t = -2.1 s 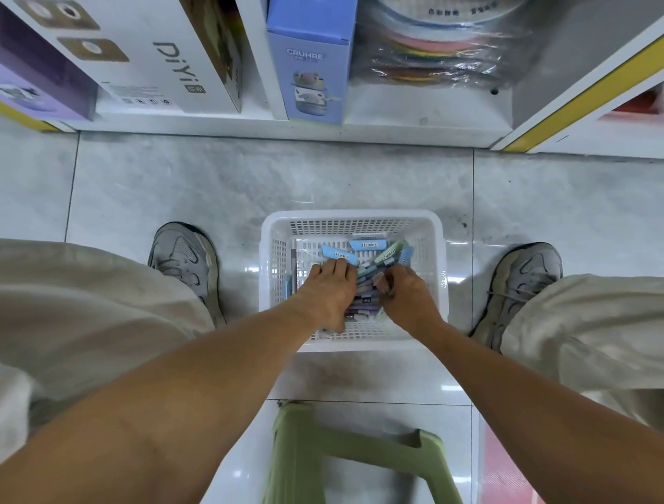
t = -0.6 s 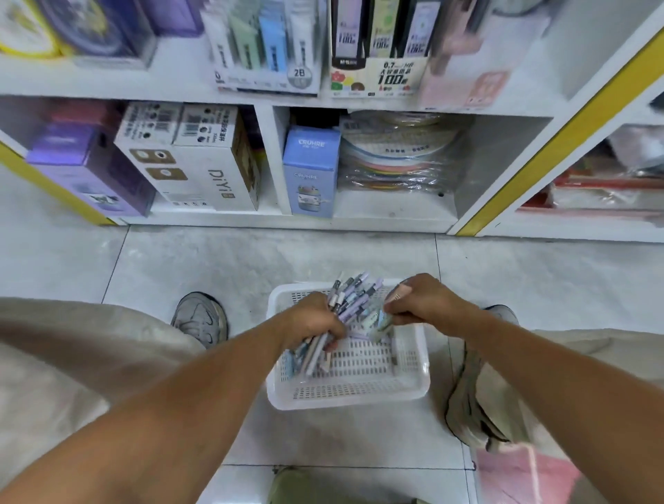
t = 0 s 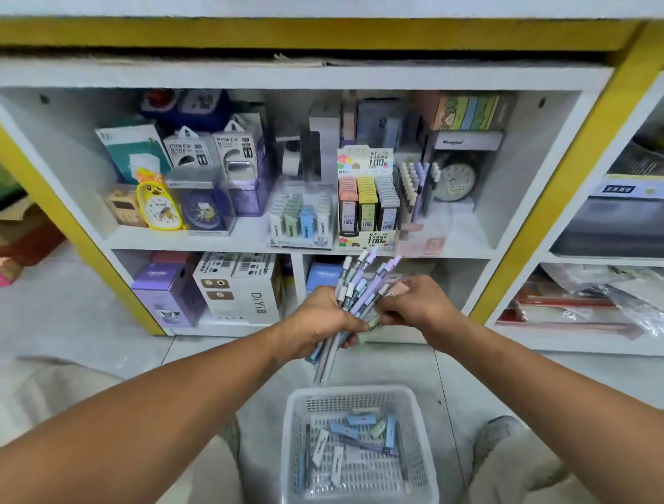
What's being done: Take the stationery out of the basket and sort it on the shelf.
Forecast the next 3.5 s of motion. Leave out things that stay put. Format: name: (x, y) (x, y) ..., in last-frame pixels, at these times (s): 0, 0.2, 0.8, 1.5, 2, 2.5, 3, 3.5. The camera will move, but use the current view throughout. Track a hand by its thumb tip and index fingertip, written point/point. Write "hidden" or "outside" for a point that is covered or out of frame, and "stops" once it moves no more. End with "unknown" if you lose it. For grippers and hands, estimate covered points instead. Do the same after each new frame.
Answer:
bunch of pastel pens: (348, 310) (321, 276) (256, 197) (254, 200) (251, 198) (240, 192) (242, 193) (245, 192)
pink eraser: (395, 290) (382, 251) (334, 202) (316, 219) stops
green eraser: (371, 319) (348, 293) (285, 197) (280, 198) (281, 196) (310, 162) (294, 186) (294, 191)
left hand: (364, 332)/(362, 319) (337, 298)/(334, 288) (279, 204)/(271, 204) (273, 206)/(267, 209) (273, 205)/(266, 206) (262, 198)/(260, 198) (263, 201)/(260, 200) (269, 198)/(267, 201)
right hand: (382, 311)/(378, 303) (367, 268)/(365, 266) (341, 206)/(336, 196) (323, 210)/(321, 209) (318, 204)/(315, 209) (319, 153)/(312, 147) (312, 183)/(300, 180) (302, 183)/(291, 178)

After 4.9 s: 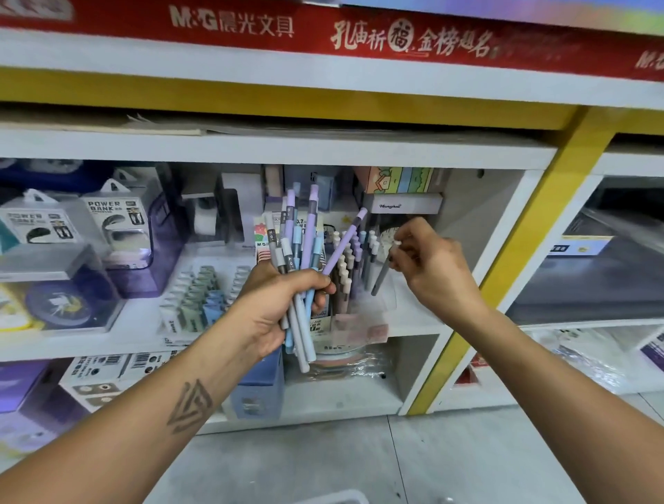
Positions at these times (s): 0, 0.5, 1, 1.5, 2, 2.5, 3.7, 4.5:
bunch of pastel pens: (298, 279) (294, 278) (302, 285) (290, 289) (295, 293) (296, 293) (298, 281) (295, 278)
purple pen: (343, 243) (340, 245) (349, 261) (371, 268) (362, 274) (357, 279) hidden hidden
blue pen: hidden hidden (318, 280) (306, 292) (313, 292) (316, 292) (324, 263) (324, 261)
left hand: (324, 287)/(326, 291) (321, 289)/(324, 290) (335, 300)/(338, 296) (323, 299)/(320, 300) (331, 304)/(325, 304) (336, 303)/(333, 302) (327, 283)/(319, 296) (327, 283)/(319, 293)
right hand: (396, 247)/(399, 241) (396, 247)/(399, 247) (381, 225)/(376, 221) (378, 251)/(382, 245) (370, 254)/(378, 257) (366, 264)/(358, 254) (376, 248)/(380, 251) (367, 239)/(362, 241)

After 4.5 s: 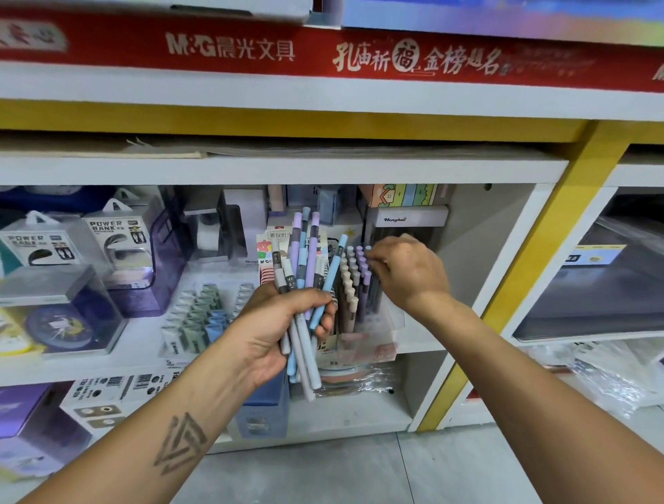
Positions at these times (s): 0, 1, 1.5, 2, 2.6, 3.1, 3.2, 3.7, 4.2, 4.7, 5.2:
bunch of pastel pens: (300, 299) (311, 304) (309, 304) (321, 318) (306, 312) (307, 317) (308, 317) (312, 317) (315, 320) (295, 319) (308, 324)
green eraser: hidden hidden hidden hidden hidden hidden hidden hidden hidden (332, 291) (350, 298)
blue pen: (329, 281) (376, 277) (374, 277) hidden hidden hidden hidden hidden hidden hidden hidden
blue pen: hidden hidden hidden (337, 280) (377, 283) (374, 289) (372, 291) (368, 296) hidden hidden hidden
purple pen: hidden hidden hidden hidden (322, 261) (322, 264) (324, 264) (334, 266) (347, 278) (380, 275) (365, 306)
purple pen: hidden hidden hidden hidden (308, 256) (307, 260) (309, 259) (320, 261) (334, 265) (305, 272) (324, 271)
left hand: (333, 303)/(325, 315) (342, 307)/(344, 307) (338, 307)/(340, 311) (359, 324)/(365, 325) (336, 311)/(340, 315) (341, 313)/(345, 315) (342, 313)/(346, 316) (349, 320)/(355, 325) (359, 324)/(362, 318) (332, 314)/(337, 316) (350, 318)/(357, 322)
right hand: (373, 254)/(368, 256) (384, 254)/(382, 252) (375, 262)/(374, 253) (371, 239)/(363, 228) (383, 256)/(385, 251) (385, 266)/(387, 268) (383, 265)/(386, 268) (372, 268)/(367, 264) (360, 254)/(346, 255) (383, 257)/(389, 249) (370, 288)/(374, 291)

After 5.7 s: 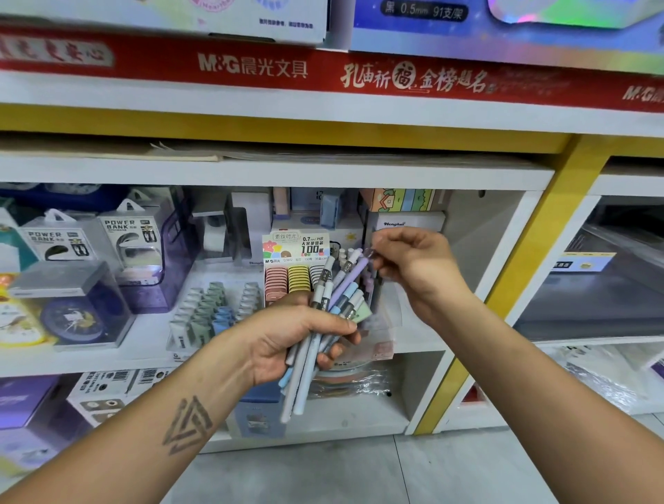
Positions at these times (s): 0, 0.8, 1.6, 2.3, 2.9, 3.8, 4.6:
bunch of pastel pens: (316, 327) (301, 318) (265, 301) (160, 299) (100, 321) (91, 320) (278, 330)
green eraser: (360, 311) (336, 292) (316, 309) (267, 302) (201, 297) (217, 282) hidden
purple pen: (350, 279) (367, 309) hidden hidden hidden hidden hidden
left hand: (354, 338)/(359, 331) (335, 307)/(341, 310) (298, 289)/(296, 283) (195, 280)/(188, 279) (134, 295)/(130, 296) (132, 294)/(123, 296) (318, 325)/(329, 322)
right hand: (384, 240)/(380, 239) (372, 294)/(375, 290) (333, 306)/(337, 298) (272, 298)/(261, 280) (220, 282)/(220, 277) (229, 274)/(219, 273) (325, 243)/(322, 239)

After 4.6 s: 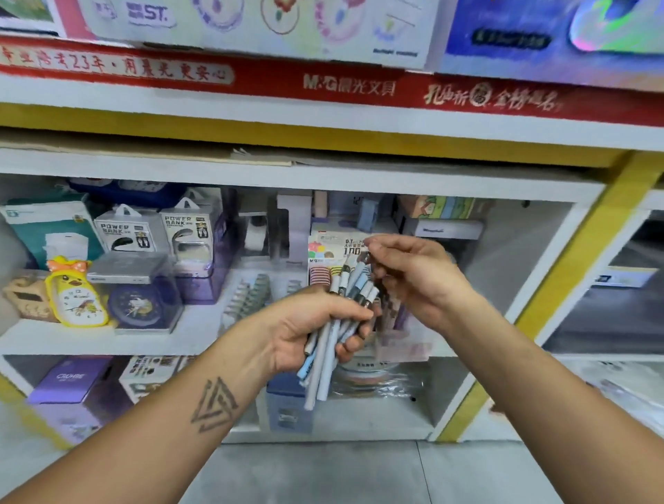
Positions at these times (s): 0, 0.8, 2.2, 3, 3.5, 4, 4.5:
bunch of pastel pens: (334, 324) (354, 316) (353, 315) (357, 318) (362, 321) (363, 323) (351, 320)
grey pen: (356, 274) (433, 287) hidden hidden hidden hidden hidden
grey pen: hidden hidden (378, 315) (428, 295) (432, 296) (428, 298) hidden
white pen: hidden hidden hidden (370, 323) (379, 318) (388, 316) (438, 291)
left hand: (372, 321)/(381, 320) (388, 290)/(385, 296) (381, 307)/(389, 311) (388, 310)/(396, 311) (387, 317)/(402, 319) (394, 320)/(408, 320) (381, 305)/(388, 305)
right hand: (377, 246)/(373, 242) (446, 261)/(448, 256) (412, 287)/(417, 284) (443, 248)/(443, 242) (434, 279)/(439, 281) (428, 268)/(420, 264) (459, 244)/(459, 237)

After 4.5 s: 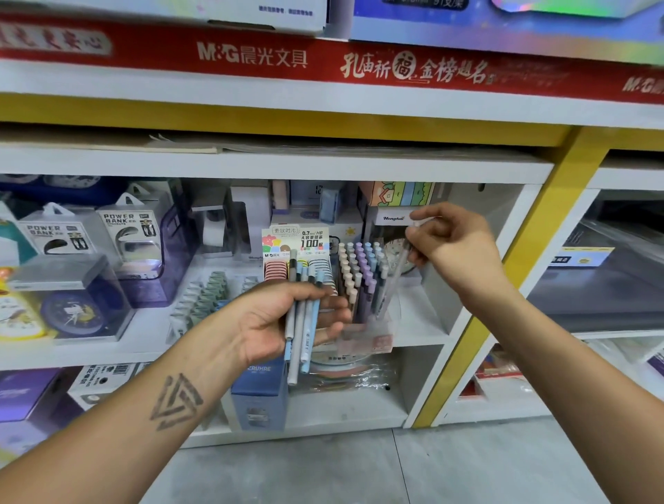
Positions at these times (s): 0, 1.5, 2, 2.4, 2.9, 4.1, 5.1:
bunch of pastel pens: (300, 317) (314, 323) (314, 322) (314, 327) (295, 317) (320, 322) (327, 327)
blue pen: (311, 322) (384, 283) (376, 295) hidden hidden hidden hidden
white pen: hidden (325, 323) (330, 320) (337, 322) (378, 283) hidden hidden
blue pen: hidden hidden hidden hidden (306, 317) (346, 329) (377, 303)
left hand: (331, 299)/(340, 298) (330, 313)/(348, 312) (335, 315)/(352, 315) (346, 316)/(361, 317) (319, 298)/(333, 295) (348, 315)/(359, 306) (346, 325)/(356, 311)
right hand: (412, 231)/(412, 224) (397, 253)/(399, 247) (383, 276)/(388, 277) (378, 259)/(372, 260) (402, 241)/(399, 238) (362, 268)/(361, 263) (379, 284)/(379, 287)

